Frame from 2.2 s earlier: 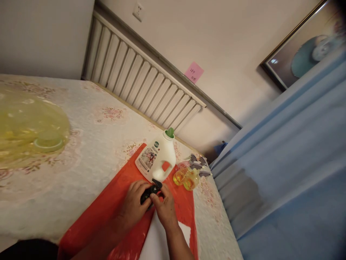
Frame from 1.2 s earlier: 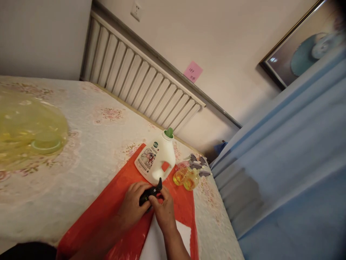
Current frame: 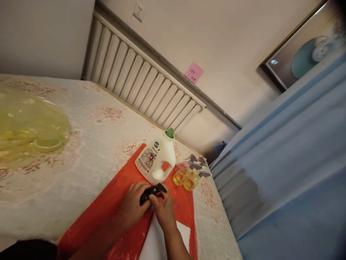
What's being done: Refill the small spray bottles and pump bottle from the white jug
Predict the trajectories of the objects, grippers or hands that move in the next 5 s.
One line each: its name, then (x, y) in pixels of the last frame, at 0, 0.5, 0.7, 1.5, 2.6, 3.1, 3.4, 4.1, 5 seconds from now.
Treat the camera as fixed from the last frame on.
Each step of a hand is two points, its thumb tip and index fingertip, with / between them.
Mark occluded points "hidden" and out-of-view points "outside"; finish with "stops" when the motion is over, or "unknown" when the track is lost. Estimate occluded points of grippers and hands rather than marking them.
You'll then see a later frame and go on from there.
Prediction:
dark green bottle: (145, 199) (145, 199) (145, 199) (145, 199) (145, 198) (146, 197) (161, 192) (190, 193) (191, 194)
black pump head with tube: (155, 190) (154, 191) (154, 191) (155, 190) (155, 189) (159, 186) (178, 184) (202, 187) (198, 187)
left hand: (148, 197)/(153, 188) (149, 196)/(153, 189) (148, 197)/(153, 188) (147, 197)/(153, 188) (135, 187)/(138, 178) (136, 186)/(138, 180) (137, 187)/(139, 180) (140, 189)/(141, 185) (129, 204)/(131, 201)
right hand: (152, 195)/(152, 186) (150, 194)/(153, 190) (151, 195)/(151, 187) (151, 197)/(151, 189) (140, 209)/(150, 189) (143, 204)/(151, 187) (166, 191)/(169, 184) (191, 189)/(196, 188) (179, 186)/(179, 181)

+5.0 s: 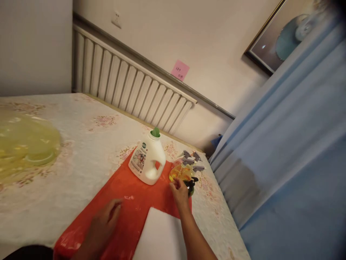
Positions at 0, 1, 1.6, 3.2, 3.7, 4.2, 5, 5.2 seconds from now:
white jug with green spout: (148, 158) (152, 151) (133, 183) (130, 182) stops
left hand: (120, 205)/(123, 202) (93, 209)/(97, 204) (99, 221)/(103, 213) (149, 253)/(152, 245) (151, 232)/(154, 203) stops
right hand: (171, 183)/(172, 178) (162, 159)/(163, 161) (151, 188)/(150, 189) (170, 255)/(168, 249) (178, 242)/(184, 210) (177, 238)/(182, 210) stops

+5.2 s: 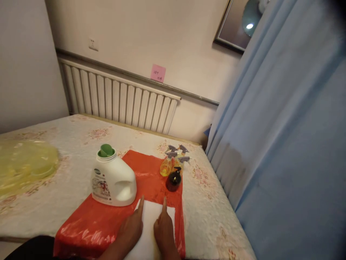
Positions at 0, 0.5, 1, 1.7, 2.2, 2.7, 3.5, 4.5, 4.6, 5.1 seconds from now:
dark green bottle: (174, 182) (174, 182) (174, 182) (174, 182) (173, 181) (171, 183) (161, 191) (144, 219) (146, 219) (144, 222)
black pump head with tube: (177, 172) (177, 172) (177, 172) (177, 172) (177, 172) (176, 172) (173, 176) (159, 196) (159, 196) (156, 200)
left hand: (136, 219)/(141, 198) (136, 220)/(141, 198) (135, 221)/(140, 199) (136, 222)/(141, 214) unknown
right hand: (161, 222)/(166, 199) (162, 222)/(165, 199) (161, 222)/(165, 200) (155, 219)/(154, 210) (176, 182)/(181, 177) (175, 174)/(176, 170) (168, 180)/(168, 176) (154, 206)/(154, 190) (152, 206)/(153, 190) (151, 210)/(152, 193)

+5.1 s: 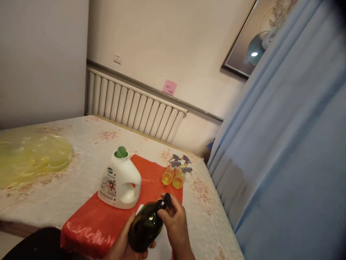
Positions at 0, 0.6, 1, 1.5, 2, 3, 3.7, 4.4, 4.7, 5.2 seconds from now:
dark green bottle: (145, 227) (144, 229) (144, 230) (144, 229) (144, 228) (146, 231) (143, 231) (133, 235) (129, 231) (135, 223)
black pump head with tube: (163, 203) (161, 203) (161, 203) (162, 203) (163, 203) (175, 201) (176, 195) (159, 185) (149, 200) (148, 199)
left hand: (141, 213)/(153, 219) (140, 216)/(152, 221) (139, 215)/(151, 221) (139, 215)/(151, 221) (139, 214)/(152, 223) (140, 216)/(152, 225) (138, 216)/(150, 225) (128, 221)/(138, 230) (124, 216)/(136, 225) (130, 214)/(141, 213)
right hand: (159, 211)/(161, 196) (159, 213)/(159, 194) (159, 212)/(160, 197) (159, 212)/(159, 195) (160, 210)/(162, 194) (174, 204)/(175, 195) (174, 198)/(178, 191) (160, 189)/(157, 182) (151, 205)/(147, 198) (141, 235)/(150, 204)

